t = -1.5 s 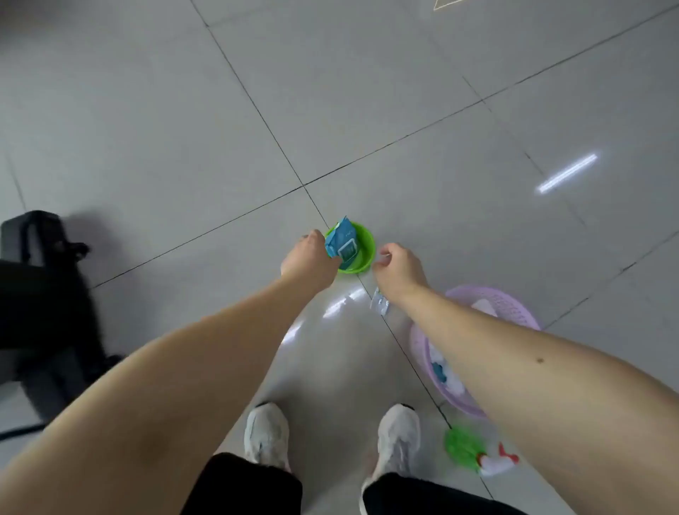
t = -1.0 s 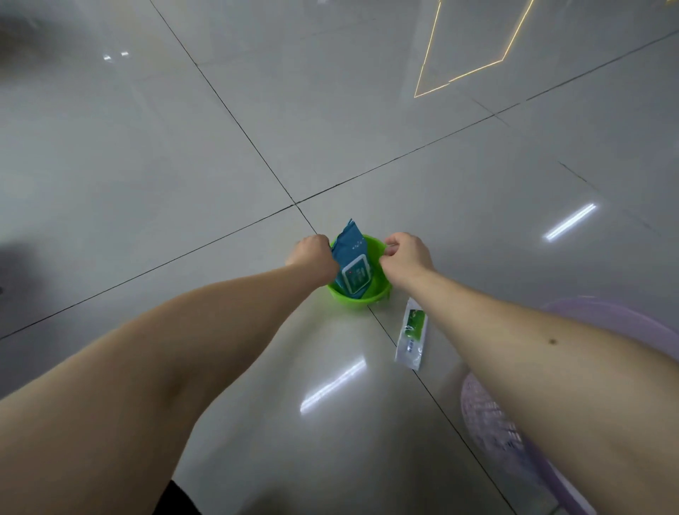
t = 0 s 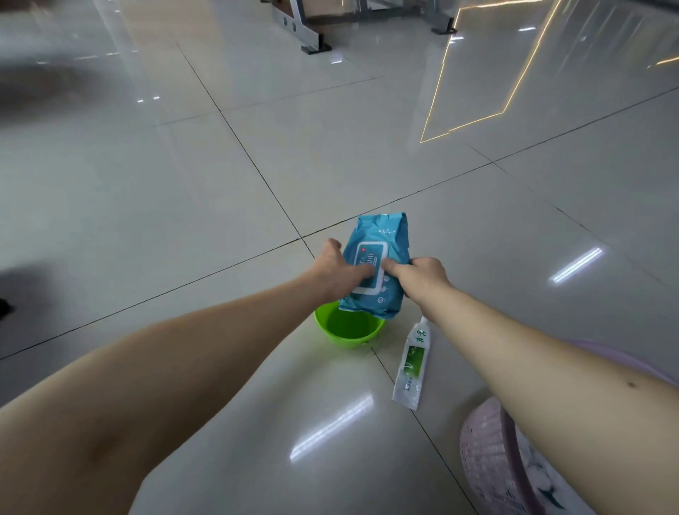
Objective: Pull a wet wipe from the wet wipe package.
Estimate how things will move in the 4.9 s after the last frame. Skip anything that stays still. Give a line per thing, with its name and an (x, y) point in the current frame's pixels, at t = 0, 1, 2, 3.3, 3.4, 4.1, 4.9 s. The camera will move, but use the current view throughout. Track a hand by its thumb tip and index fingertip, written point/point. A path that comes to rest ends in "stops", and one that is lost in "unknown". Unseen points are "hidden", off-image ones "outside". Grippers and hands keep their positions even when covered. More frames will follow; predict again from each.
blue wet wipe package: (377, 265) (371, 272) (367, 269) (357, 267) (356, 267) (361, 265) (361, 265)
white wet wipe: hidden hidden hidden (359, 277) (361, 274) (368, 270) (366, 251)
left hand: (373, 267)/(342, 249) (347, 271)/(352, 266) (347, 272)/(351, 267) (337, 263)/(339, 257) (336, 262)/(337, 255) (342, 261)/(345, 252) (334, 264)/(341, 254)
right hand: (382, 261)/(389, 267) (395, 269)/(402, 263) (364, 282)/(365, 294) (361, 278)/(370, 288) (361, 275)/(373, 284) (362, 267)/(369, 274) (378, 230)/(375, 241)

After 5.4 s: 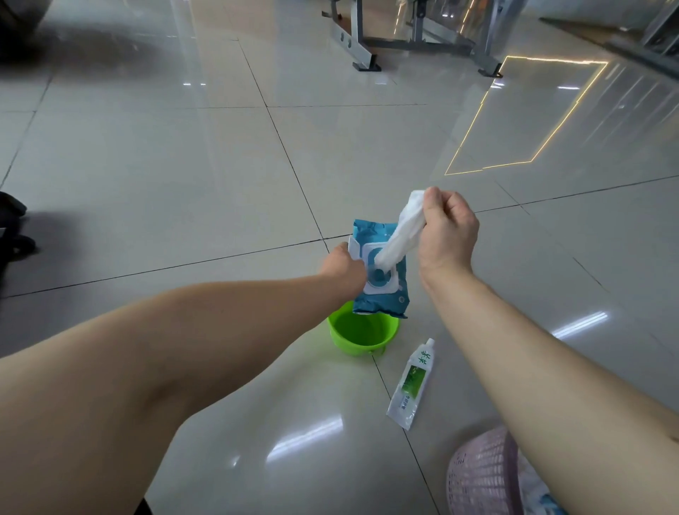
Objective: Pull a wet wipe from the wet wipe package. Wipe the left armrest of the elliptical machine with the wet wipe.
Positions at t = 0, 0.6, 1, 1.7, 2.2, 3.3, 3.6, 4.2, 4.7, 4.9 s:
blue wet wipe package: (379, 270) (369, 268) (380, 270) (376, 272) (363, 304) hidden hidden hidden hidden hidden
white wet wipe: (402, 231) (430, 262) (410, 334) (411, 332) (410, 337) hidden hidden hidden hidden hidden
left hand: (356, 261)/(363, 252) (348, 261)/(357, 257) (357, 260)/(363, 256) (375, 286)/(354, 258) (341, 287)/(334, 274) unknown
right hand: (431, 190)/(426, 210) (465, 210)/(459, 219) (373, 271)/(401, 281) (378, 282)/(395, 285) (401, 291)/(401, 302) unknown

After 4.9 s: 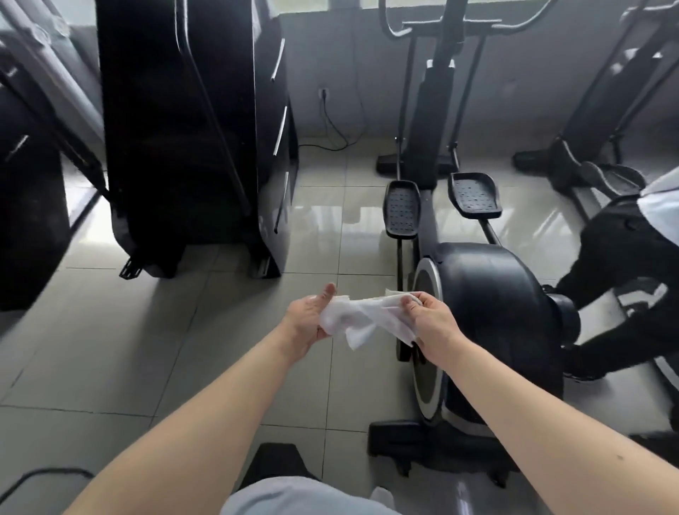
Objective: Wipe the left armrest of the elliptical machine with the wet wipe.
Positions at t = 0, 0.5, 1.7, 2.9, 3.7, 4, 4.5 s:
white wet wipe: (367, 317) (324, 205) (355, 75) (378, 25) (371, 10) (370, 0) outside
left hand: (333, 285)/(345, 301) (280, 191)/(286, 199) (342, 59)/(344, 64) (376, 19)/(374, 21) outside outside outside
right hand: (403, 300)/(395, 304) (356, 201)/(349, 201) (365, 72)/(356, 79) (387, 17)/(383, 20) (376, 10)/(377, 9) outside outside

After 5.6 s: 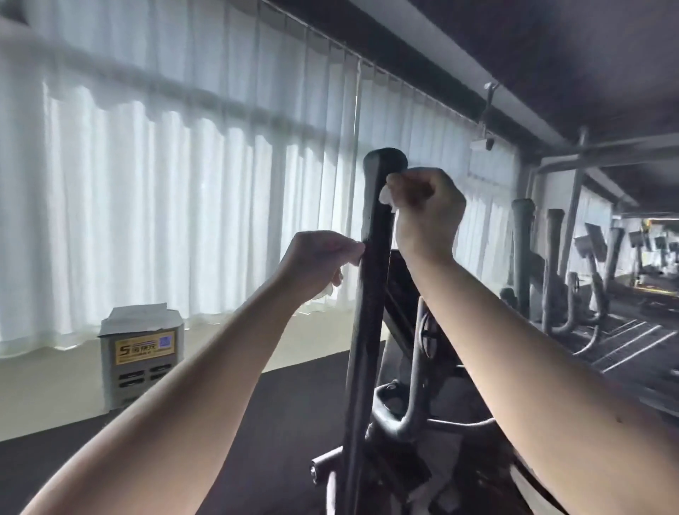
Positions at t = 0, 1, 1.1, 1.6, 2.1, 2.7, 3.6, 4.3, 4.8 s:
white wet wipe: (386, 195) (364, 224) (360, 176) (360, 177) (395, 152) (389, 174) (396, 181) (391, 200) (371, 220)
torn piece of white wet wipe: (325, 291) (329, 295) (330, 295) (328, 304) (328, 302) (325, 300) (335, 303) (332, 297) (325, 299)
right hand: (391, 187)/(395, 187) (354, 221)/(359, 223) (357, 173)/(362, 176) (366, 175)/(371, 179) (404, 145)/(404, 150) (397, 170)/(402, 177) (410, 175)/(404, 180) (400, 192)/(396, 206) (389, 217)/(376, 217)

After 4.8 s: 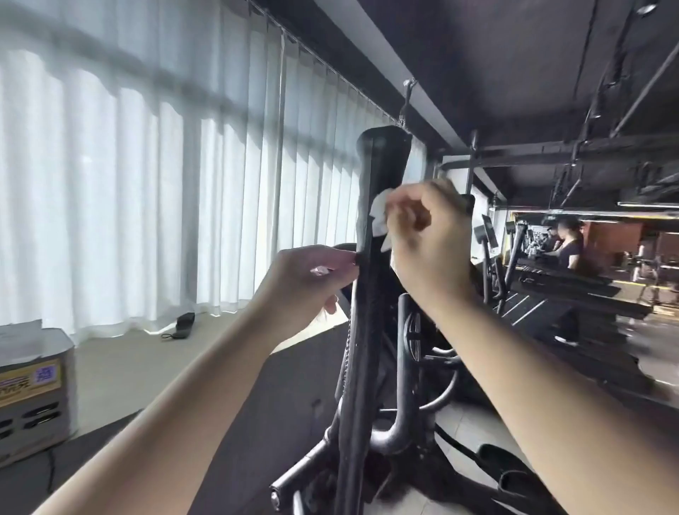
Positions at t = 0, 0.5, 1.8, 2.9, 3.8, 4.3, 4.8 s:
white wet wipe: (381, 214) (357, 250) (349, 340) (355, 352) (385, 462) (402, 301) (386, 268)
torn piece of white wet wipe: (324, 313) (312, 331) (307, 400) (308, 443) hidden hidden (330, 356)
left hand: (354, 265)/(360, 267) (343, 279)/(356, 280) (338, 348)/(348, 350) (339, 384)/(346, 385) (373, 448)/(376, 453) (355, 327)/(354, 325) (358, 301)/(358, 293)
right hand: (402, 211)/(390, 212) (373, 245)/(369, 258) (366, 341)/(355, 339) (374, 357)/(372, 364) (385, 450)/(396, 454) (410, 288)/(406, 286) (385, 272)/(382, 268)

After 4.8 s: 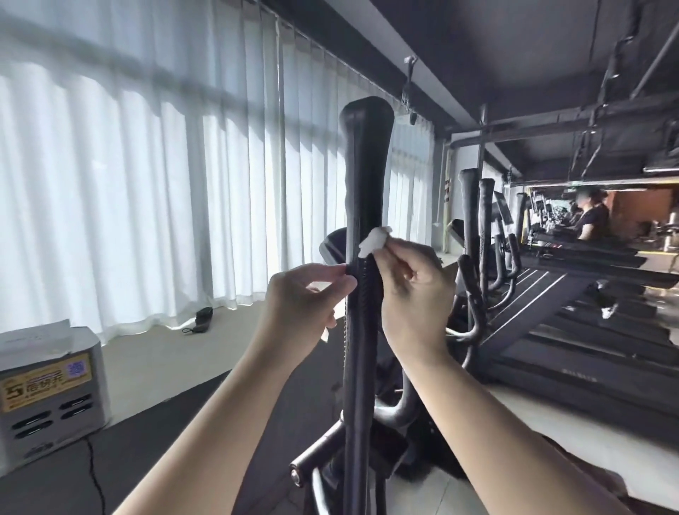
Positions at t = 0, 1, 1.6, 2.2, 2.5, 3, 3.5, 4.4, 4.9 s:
white wet wipe: (373, 241) (354, 190) (347, 237) (369, 270) (365, 248) (378, 280) (364, 332) (362, 432) (358, 412)
torn piece of white wet wipe: (326, 332) (320, 330) (320, 360) (325, 387) (343, 417) (366, 434) (351, 434) (351, 472) (336, 473)
left hand: (350, 278)/(350, 269) (350, 274)/(348, 272) (342, 306)/(344, 299) (339, 329)/(342, 325) (345, 353)/(351, 345) (363, 364)/(367, 357) (351, 366)/(349, 362) (343, 399)/(351, 391) (321, 413)/(335, 397)
right hand: (375, 246)/(367, 240) (375, 193)/(364, 194) (366, 241)/(359, 243) (374, 284)/(375, 284) (377, 269)/(375, 269) (379, 271)/(385, 267) (367, 337)/(372, 335) (361, 421)/(371, 423) (361, 401)/(365, 398)

